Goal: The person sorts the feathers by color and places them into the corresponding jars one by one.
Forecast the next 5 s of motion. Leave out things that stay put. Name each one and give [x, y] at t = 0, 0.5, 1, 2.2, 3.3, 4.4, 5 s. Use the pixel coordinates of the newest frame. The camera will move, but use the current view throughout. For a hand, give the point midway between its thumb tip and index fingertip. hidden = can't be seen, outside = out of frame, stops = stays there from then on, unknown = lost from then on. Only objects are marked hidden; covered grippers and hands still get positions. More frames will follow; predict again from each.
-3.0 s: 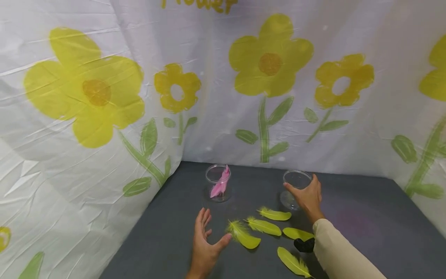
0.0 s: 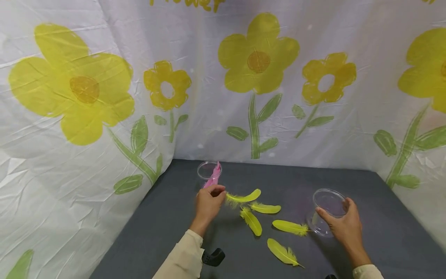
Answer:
yellow feather: [244, 198] [280, 190] [321, 195] [321, 220] hidden hidden [320, 220]
yellow feather: [252, 222] [252, 222] [252, 222] [252, 222] [252, 222] [252, 222] [252, 212]
left hand: [223, 189] [258, 178] [300, 180] [318, 196] [249, 178] [237, 205] [233, 191]

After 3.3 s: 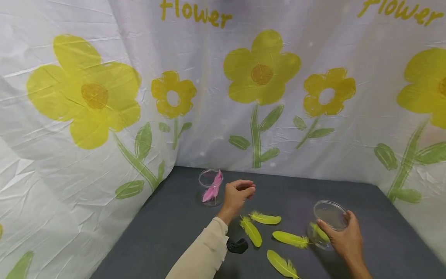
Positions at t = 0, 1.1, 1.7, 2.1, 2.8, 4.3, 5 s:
yellow feather: [252, 232] [252, 232] [253, 219] [274, 203] [322, 207] [321, 232] hidden
left hand: [250, 186] [237, 213] [234, 199] [250, 183] [298, 186] [278, 189] [242, 201]

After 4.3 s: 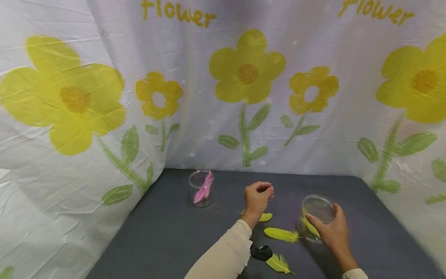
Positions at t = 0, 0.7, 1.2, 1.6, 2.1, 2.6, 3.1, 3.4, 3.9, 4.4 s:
yellow feather: [263, 217] [263, 217] [263, 217] [255, 214] [252, 201] [279, 194] [310, 197] [317, 205] [312, 222] [312, 224]
left hand: [268, 186] [234, 200] [235, 210] [238, 207] [244, 189] [261, 180] [285, 182] [294, 189] [300, 201] [283, 198]

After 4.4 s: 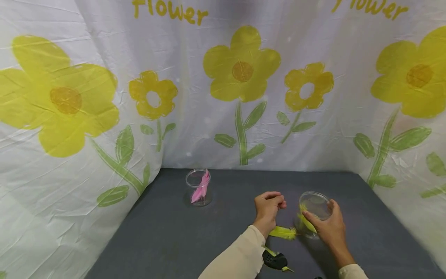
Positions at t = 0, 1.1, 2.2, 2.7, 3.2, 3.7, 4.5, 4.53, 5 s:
yellow feather: [282, 232] [281, 229] [302, 194] [311, 203] [315, 209] [310, 223] [308, 223] [308, 224] hidden
left hand: [279, 196] [262, 220] [280, 186] [291, 193] [298, 199] [299, 199] [253, 193] [251, 195] [247, 219]

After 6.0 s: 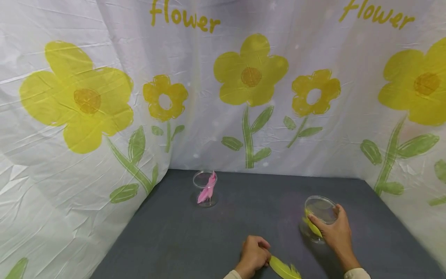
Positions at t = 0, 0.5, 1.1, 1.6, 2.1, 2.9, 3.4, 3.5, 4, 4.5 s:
yellow feather: [284, 269] [286, 270] [286, 270] [288, 272] [289, 272] [295, 224] [312, 207] [316, 204] [324, 210] [321, 212]
left hand: [264, 253] [267, 252] [268, 256] [275, 257] [273, 258] [276, 221] [294, 204] [298, 203] [309, 202] [311, 201]

